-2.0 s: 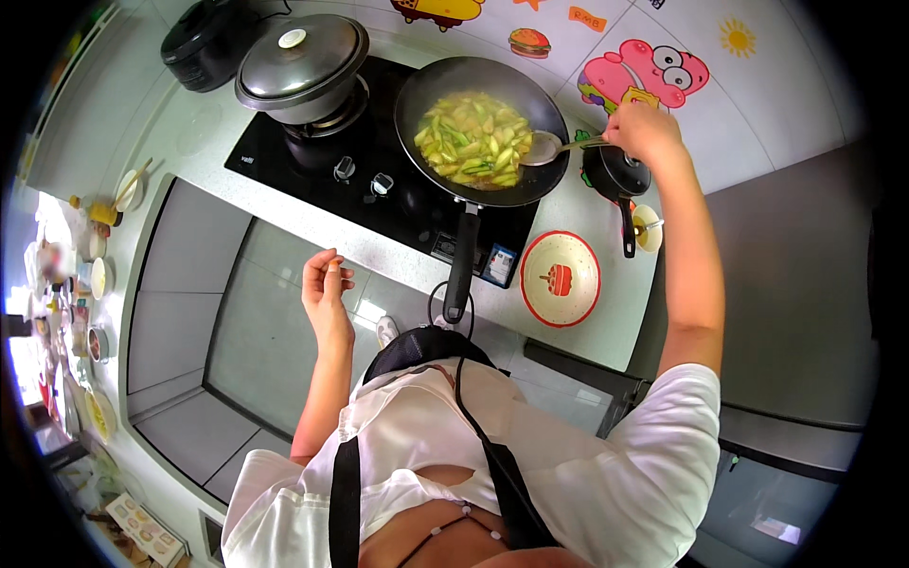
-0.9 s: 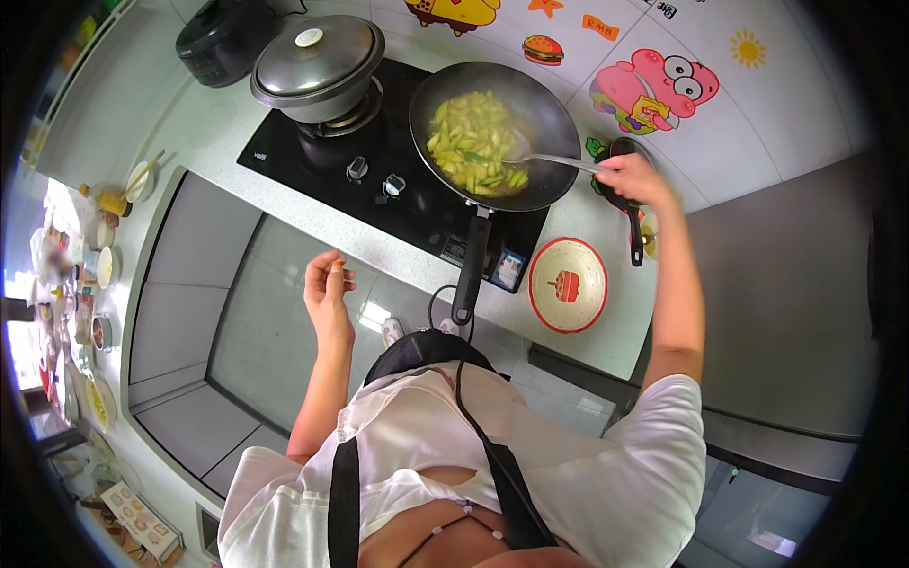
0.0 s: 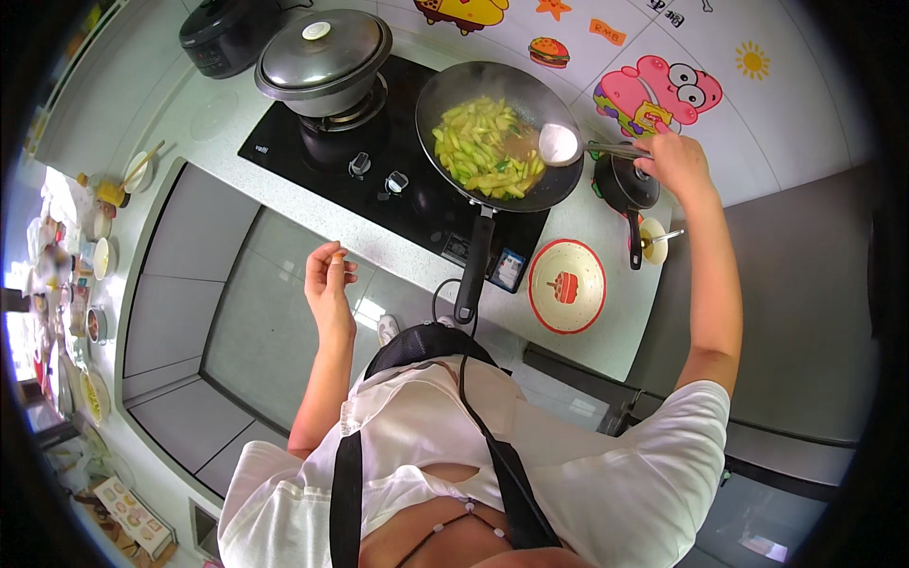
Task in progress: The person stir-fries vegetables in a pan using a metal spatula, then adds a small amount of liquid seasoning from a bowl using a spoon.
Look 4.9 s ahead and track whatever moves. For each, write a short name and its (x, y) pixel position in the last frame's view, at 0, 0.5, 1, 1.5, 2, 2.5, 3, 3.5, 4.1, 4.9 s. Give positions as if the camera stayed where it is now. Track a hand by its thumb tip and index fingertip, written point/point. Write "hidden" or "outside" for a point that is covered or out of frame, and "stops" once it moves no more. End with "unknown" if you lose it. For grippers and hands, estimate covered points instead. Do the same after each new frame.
metal spatula: (591, 146) (542, 169) (528, 118) (574, 134) (551, 112) (510, 161) (548, 148) (553, 195) (563, 191) (591, 177)
left hand: (338, 257)/(338, 246) (329, 261)/(329, 250) (321, 265)/(320, 254) (333, 261)/(332, 249) (327, 270)/(326, 257) (336, 266)/(335, 253) (334, 264)/(333, 251) (347, 253)/(347, 242) (344, 253)/(345, 241) (333, 260)/(334, 248)
right hand: (644, 163)/(644, 148) (600, 179)/(596, 173) (595, 138)/(593, 126) (627, 161)/(632, 149) (586, 144)/(595, 139) (572, 221)/(561, 199) (564, 188)/(565, 170) (620, 253)/(612, 229) (617, 234)/(613, 217) (654, 207)/(648, 190)

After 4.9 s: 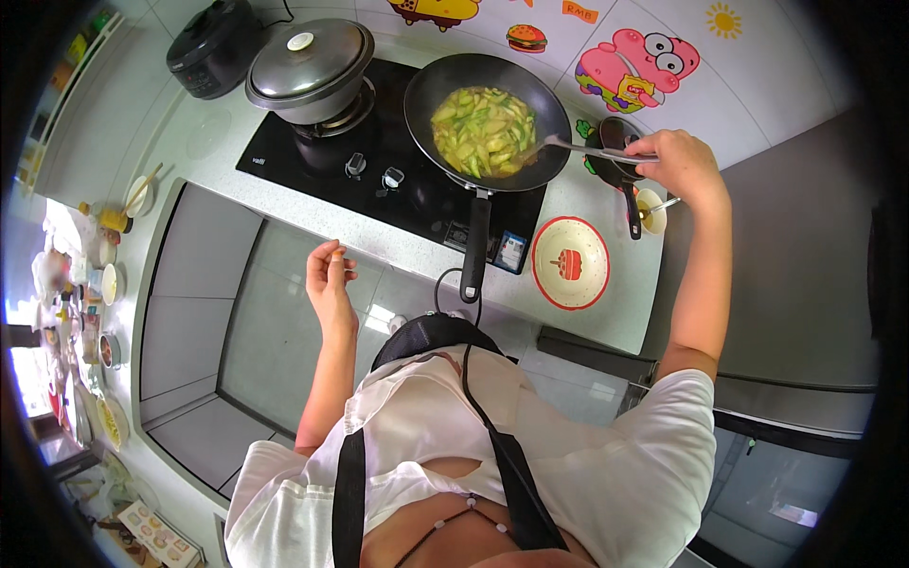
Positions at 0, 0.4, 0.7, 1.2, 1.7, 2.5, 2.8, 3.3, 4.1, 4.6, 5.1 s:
metal spatula: (579, 149) (546, 160) (513, 143) (516, 108) (535, 123) (556, 157) (538, 145) (545, 151) (558, 167) (554, 158) (574, 174)
right hand: (645, 171)/(637, 155) (617, 164)/(613, 160) (575, 137)/(571, 131) (571, 139)/(565, 124) (586, 167)/(578, 148) (584, 207)/(585, 192) (579, 212)/(576, 198) (573, 188)/(562, 187) (606, 213)/(598, 205) (604, 204)/(601, 189) (638, 209)/(633, 192)

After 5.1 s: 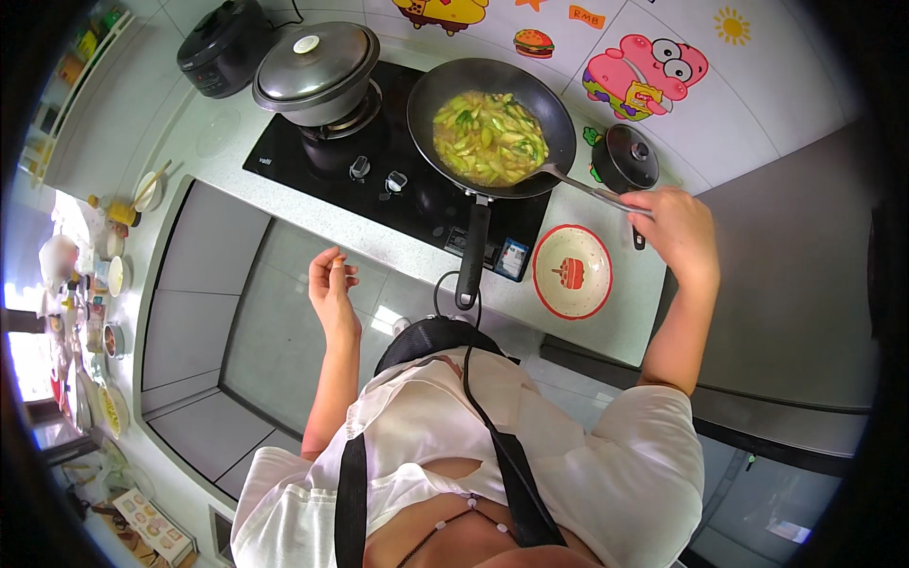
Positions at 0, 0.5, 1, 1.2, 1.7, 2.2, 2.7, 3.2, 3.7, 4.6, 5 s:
metal spatula: (572, 182) (584, 142) (538, 100) (507, 103) (524, 175) (548, 140) (515, 194) (539, 184) (427, 247) hidden hidden
left hand: (339, 260)/(338, 250) (339, 259)/(338, 249) (331, 267)/(328, 258) (330, 270)/(329, 259) (338, 262)/(338, 252) (342, 265)/(341, 254) (345, 276)/(343, 266) (272, 280)/(272, 271) (183, 318)/(183, 310) (118, 354)/(118, 354) (107, 356)/(108, 356)
right hand: (638, 219)/(633, 202) (651, 165)/(649, 147) (598, 107)/(594, 100) (553, 121)/(545, 110) (604, 212)/(598, 201) (603, 194)/(592, 177) (552, 261)/(548, 247) (589, 249)/(577, 238) (352, 190)/(353, 176) (112, 289)/(116, 292) (105, 299)/(108, 301)

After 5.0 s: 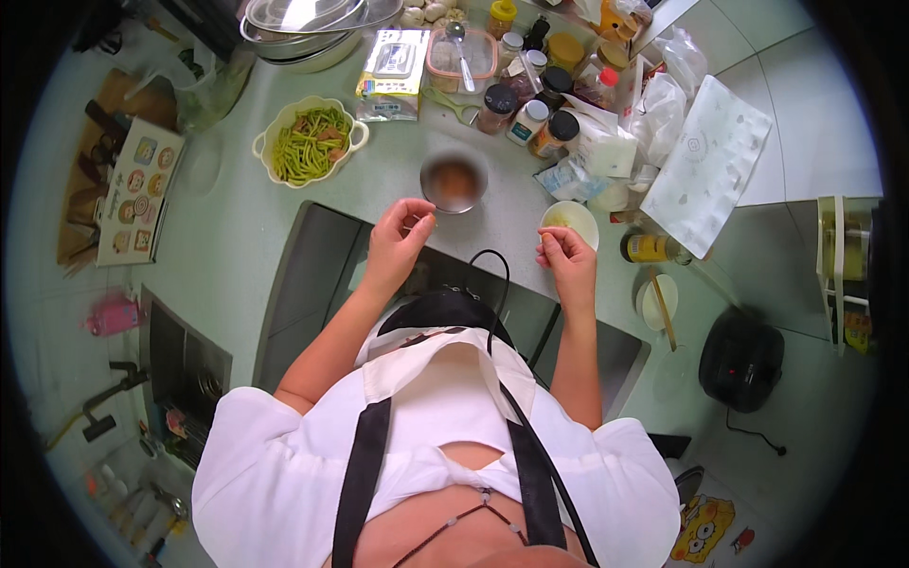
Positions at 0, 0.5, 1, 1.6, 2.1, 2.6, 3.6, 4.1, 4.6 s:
white-handled metal spoon: (462, 57) (462, 57) (462, 57) (462, 57) (462, 57) (462, 57) (460, 43) (517, 86) (471, 50)
clear container lid with orange rim: (462, 54) (462, 54) (462, 54) (462, 54) (462, 54) (462, 54) (462, 54) (462, 53) (471, 24)
left hand: (431, 219)/(429, 212) (429, 180)/(431, 174) (454, 181)/(458, 177) (448, 185)/(452, 181) (437, 185)/(441, 182) (408, 176)/(411, 171) (416, 87)/(413, 74) (443, 77)/(448, 72) (448, 33)/(450, 24)
right hand: (547, 234)/(540, 231) (533, 212)/(529, 208) (559, 235)/(554, 231) (558, 245)/(554, 240) (550, 240)/(546, 236) (490, 124)/(489, 122) (482, 72)/(476, 81) (560, 107)/(555, 104) (490, 71)/(491, 64)

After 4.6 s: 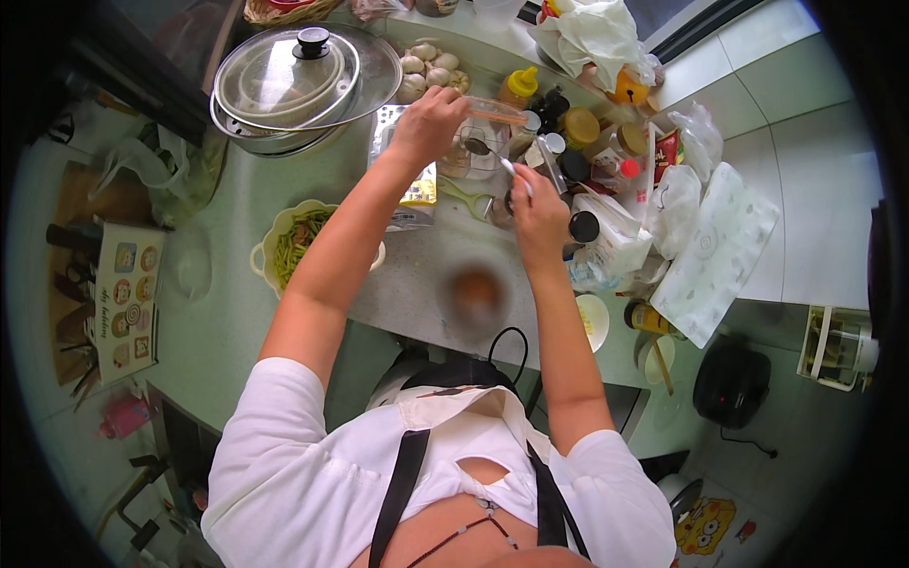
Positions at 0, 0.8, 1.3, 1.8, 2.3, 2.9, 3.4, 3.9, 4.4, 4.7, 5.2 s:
white-handled metal spoon: (500, 160) (468, 148) (476, 140) (484, 136) (485, 138) (476, 150) (482, 150) (502, 156) (585, 269) (616, 406) outside
clear container lid with orange rim: (490, 111) (491, 113) (488, 115) (491, 112) (492, 113) (489, 116) (488, 116) (488, 116) (478, 138) stops
left hand: (461, 118)/(464, 107) (464, 122)/(466, 111) (460, 124)/(463, 114) (465, 117)/(465, 109) (464, 118)/(465, 109) (463, 124)/(465, 115) (464, 126)/(464, 116) (463, 124)/(463, 115) (478, 187)/(476, 185) (506, 339)/(512, 333) (551, 497)/(556, 494)
right hand: (518, 182)/(518, 170) (473, 150)/(479, 153) (472, 144)/(479, 141) (477, 135)/(481, 140) (479, 138)/(488, 141) (485, 146)/(487, 149) (502, 142)/(501, 147) (530, 151)/(526, 153) (619, 271)/(610, 268) (638, 407)/(629, 401) outside/(573, 563)

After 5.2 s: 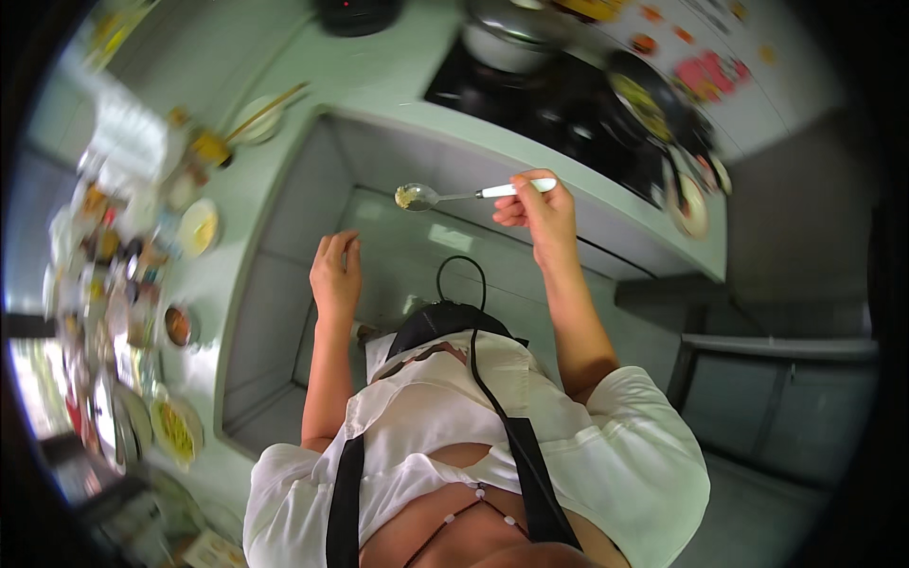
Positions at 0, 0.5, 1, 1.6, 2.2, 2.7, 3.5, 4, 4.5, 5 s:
white-handled metal spoon: (473, 195) (679, 239) (705, 145) (603, 124) (268, 255) (139, 307) (120, 319) (120, 319) (120, 319) hidden
left hand: (354, 243)/(353, 236) (552, 224)/(553, 219) (587, 152)/(587, 148) (488, 205)/(483, 201) (253, 382)/(249, 378) (196, 415)/(195, 413) (175, 372)/(173, 369) (211, 324)/(211, 319) (258, 208)/(256, 203) (268, 178)/(267, 175)
right hand: (521, 176)/(514, 182) (699, 250)/(694, 250) (721, 161)/(719, 164) (629, 122)/(626, 121) (304, 193)/(295, 212) (157, 277)/(160, 278) (166, 319)/(166, 319) (241, 257)/(247, 265) (305, 140)/(305, 149) (304, 102)/(303, 107)

